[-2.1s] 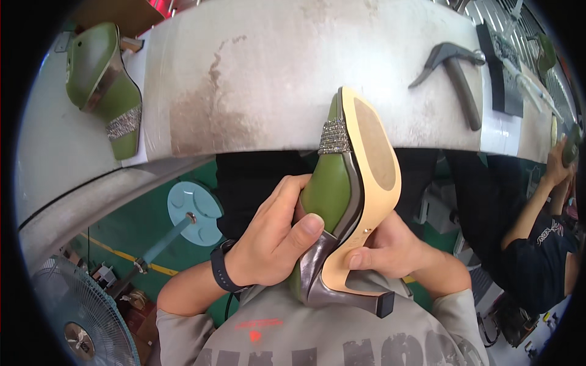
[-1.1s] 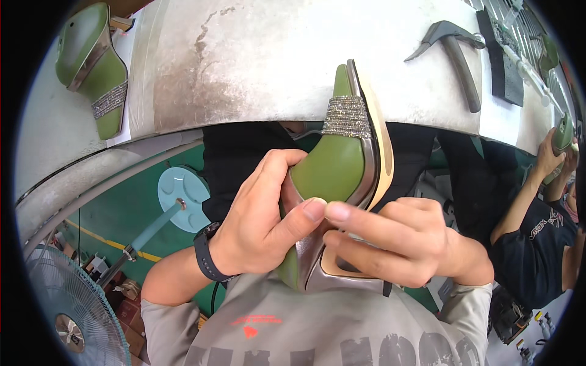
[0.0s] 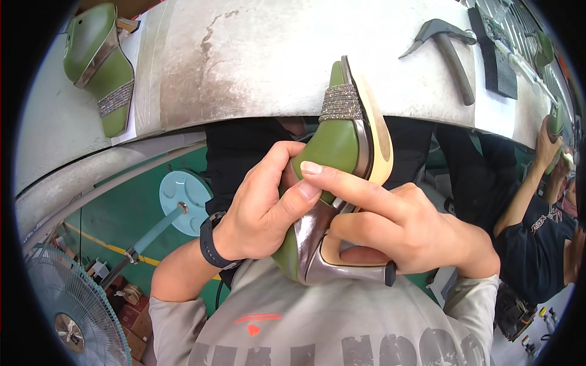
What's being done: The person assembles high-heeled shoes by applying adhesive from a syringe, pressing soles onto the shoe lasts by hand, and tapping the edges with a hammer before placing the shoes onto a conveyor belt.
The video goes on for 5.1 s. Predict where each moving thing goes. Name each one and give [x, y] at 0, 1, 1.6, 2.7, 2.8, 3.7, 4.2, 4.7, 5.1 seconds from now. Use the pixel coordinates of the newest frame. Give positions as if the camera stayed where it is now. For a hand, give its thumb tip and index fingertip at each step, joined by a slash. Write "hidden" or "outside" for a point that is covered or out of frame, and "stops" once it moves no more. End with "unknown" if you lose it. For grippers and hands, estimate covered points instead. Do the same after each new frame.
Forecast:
green high-heeled shoe on last: [337, 169] [320, 165] [322, 163] [337, 179] [337, 181] [337, 180] [336, 181] [340, 178] [306, 55]
left hand: [314, 180]/[312, 156] [293, 165]/[310, 156] [322, 177]/[316, 162] [323, 246]/[321, 157] [323, 248]/[322, 157] [323, 234]/[319, 159] [323, 234]/[318, 159] [327, 232]/[320, 155] [291, 97]/[311, 14]
right hand: [347, 243]/[344, 226] [437, 277]/[368, 233] [374, 263]/[376, 273] [326, 246]/[312, 197] [326, 245]/[313, 192] [331, 235]/[323, 186] [341, 228]/[332, 197] [337, 222]/[331, 190] [352, 126]/[354, 110]

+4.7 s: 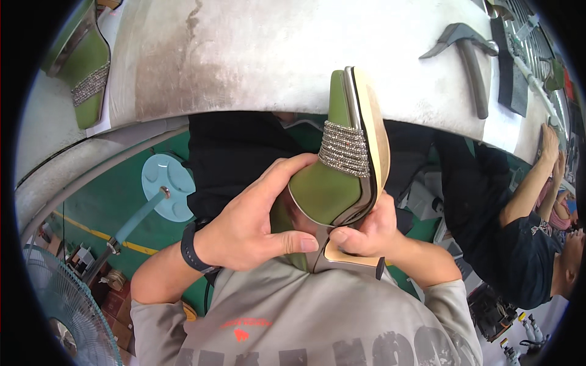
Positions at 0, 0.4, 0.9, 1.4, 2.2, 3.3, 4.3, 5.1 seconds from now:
green high-heeled shoe on last: [334, 185] [311, 45] [335, 46] [331, 50] [363, 42] [366, 46] [373, 50] [329, 45]
hammer: [465, 50] [465, 50] [465, 50] [465, 50] [457, 53] [491, 44] [446, 148] [377, 177]
left hand: [318, 245]/[313, 157] [287, 93]/outside [308, 100]/outside [293, 114]/outside [366, 86]/outside [354, 100]/outside [354, 95]/outside [329, 67]/[325, 16]
right hand: [329, 232]/[323, 195] [354, 130]/[358, 112] [376, 84]/outside [345, 89]/[357, 3] [464, 61]/[465, 31] [453, 25]/[442, 5] [399, 123]/[413, 83] [333, 147]/[353, 104]

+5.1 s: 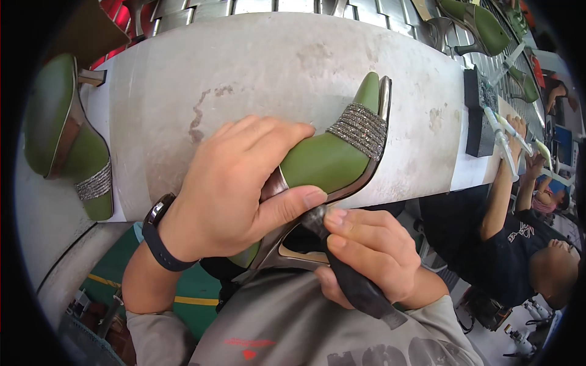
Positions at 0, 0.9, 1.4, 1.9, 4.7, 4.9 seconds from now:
green high-heeled shoe on last: [311, 169] [319, 169] [306, 157] [317, 165] [429, 280] [438, 274]
hammer: [353, 274] [346, 274] [349, 282] [314, 253] hidden hidden
left hand: [313, 195]/[306, 131] [320, 196]/[309, 128] [304, 174]/[298, 123] [321, 185]/[307, 126] [443, 283]/[551, 141] [444, 265]/[541, 194]
right hand: [320, 253]/[334, 231] [319, 267]/[332, 240] [314, 258]/[321, 236] [324, 260]/[323, 257] [467, 345]/[523, 303] outside

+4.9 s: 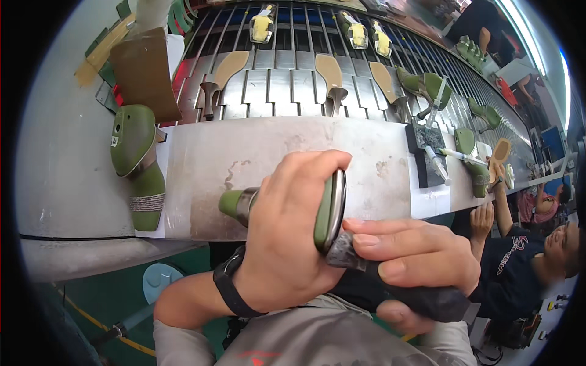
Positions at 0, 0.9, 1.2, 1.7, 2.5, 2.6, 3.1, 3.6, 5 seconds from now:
green high-heeled shoe on last: [325, 209] [244, 199] [244, 198] [240, 201] [244, 200] [245, 198] [246, 197] [242, 198] [239, 203]
hammer: [403, 285] [341, 246] [346, 214] [331, 221] [362, 241] [376, 219] [384, 196] [329, 214] [310, 174]
left hand: [347, 222]/[342, 152] [283, 235]/[262, 214] [294, 240]/[262, 219] [274, 237]/[267, 224] [295, 241]/[262, 221] [297, 241]/[264, 220] [304, 242]/[270, 219] [286, 239]/[268, 221] [282, 243]/[266, 227]
right hand: [372, 317]/[384, 263] [319, 253]/[315, 234] [326, 224]/[319, 205] [304, 237]/[297, 217] [378, 272]/[365, 221] [373, 246]/[366, 201] [384, 210]/[371, 180] [321, 219]/[314, 206] [293, 189]/[288, 185]

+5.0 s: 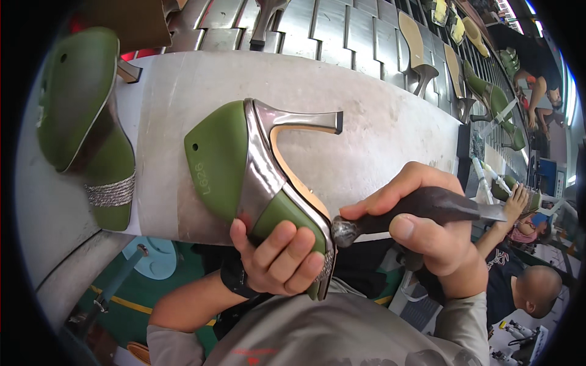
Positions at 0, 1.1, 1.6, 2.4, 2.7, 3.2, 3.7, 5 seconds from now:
green high-heeled shoe on last: [266, 192] [292, 219] [291, 215] [292, 219] [290, 222] [283, 218] [293, 214] [283, 243]
hammer: [421, 209] [395, 183] [372, 137] [384, 168] [393, 182] [411, 163] [395, 212] [413, 168]
adhesive syringe with green tip: [483, 180] [483, 180] [483, 180] [483, 180] [483, 180] [483, 180] [483, 180] [359, 287]
left hand: [322, 253]/[319, 248] [292, 255]/[288, 158] [303, 252]/[288, 151] [298, 251]/[283, 146] [293, 252]/[280, 144] [292, 247]/[274, 143] [285, 243]/[328, 207] [263, 226]/[289, 199]
right hand: [392, 222]/[376, 207] [435, 151]/[408, 158] [398, 81]/[381, 110] [394, 130]/[384, 150] [425, 149]/[402, 158] [443, 129]/[424, 129] [404, 188]/[406, 175] [345, 346]/[346, 293]

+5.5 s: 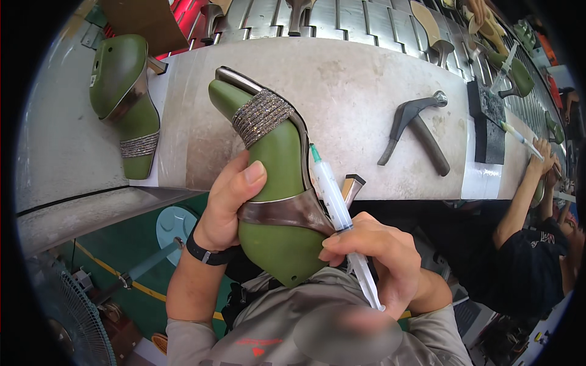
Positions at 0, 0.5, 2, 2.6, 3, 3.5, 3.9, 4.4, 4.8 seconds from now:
green high-heeled shoe on last: [277, 183] [279, 187] [336, 289] [338, 280] [297, 225] [316, 101] [149, 106] [97, 99] [97, 99]
green high-heeled shoe on last: [128, 102] [128, 102] [128, 102] [128, 102] [128, 102] [146, 81] [113, 151] [141, 194] [242, 172]
adhesive syringe with green tip: [339, 215] [338, 226] [518, 151] stops
left hand: [254, 161]/[288, 146] [252, 165]/[286, 149] [308, 278]/[348, 253] [320, 273]/[354, 256] [258, 142]/[329, 157] [152, 81]/[128, 80] [74, 166]/[105, 120] [100, 221]/[136, 169] [204, 169]/[235, 155]
right hand: [342, 313]/[330, 240] [342, 318]/[331, 253] [353, 272]/[357, 254] [355, 262]/[361, 251] [371, 258]/[392, 200] [364, 155]/[380, 99] [215, 132]/[232, 74] [222, 167]/[223, 136] [432, 146]/[444, 125]

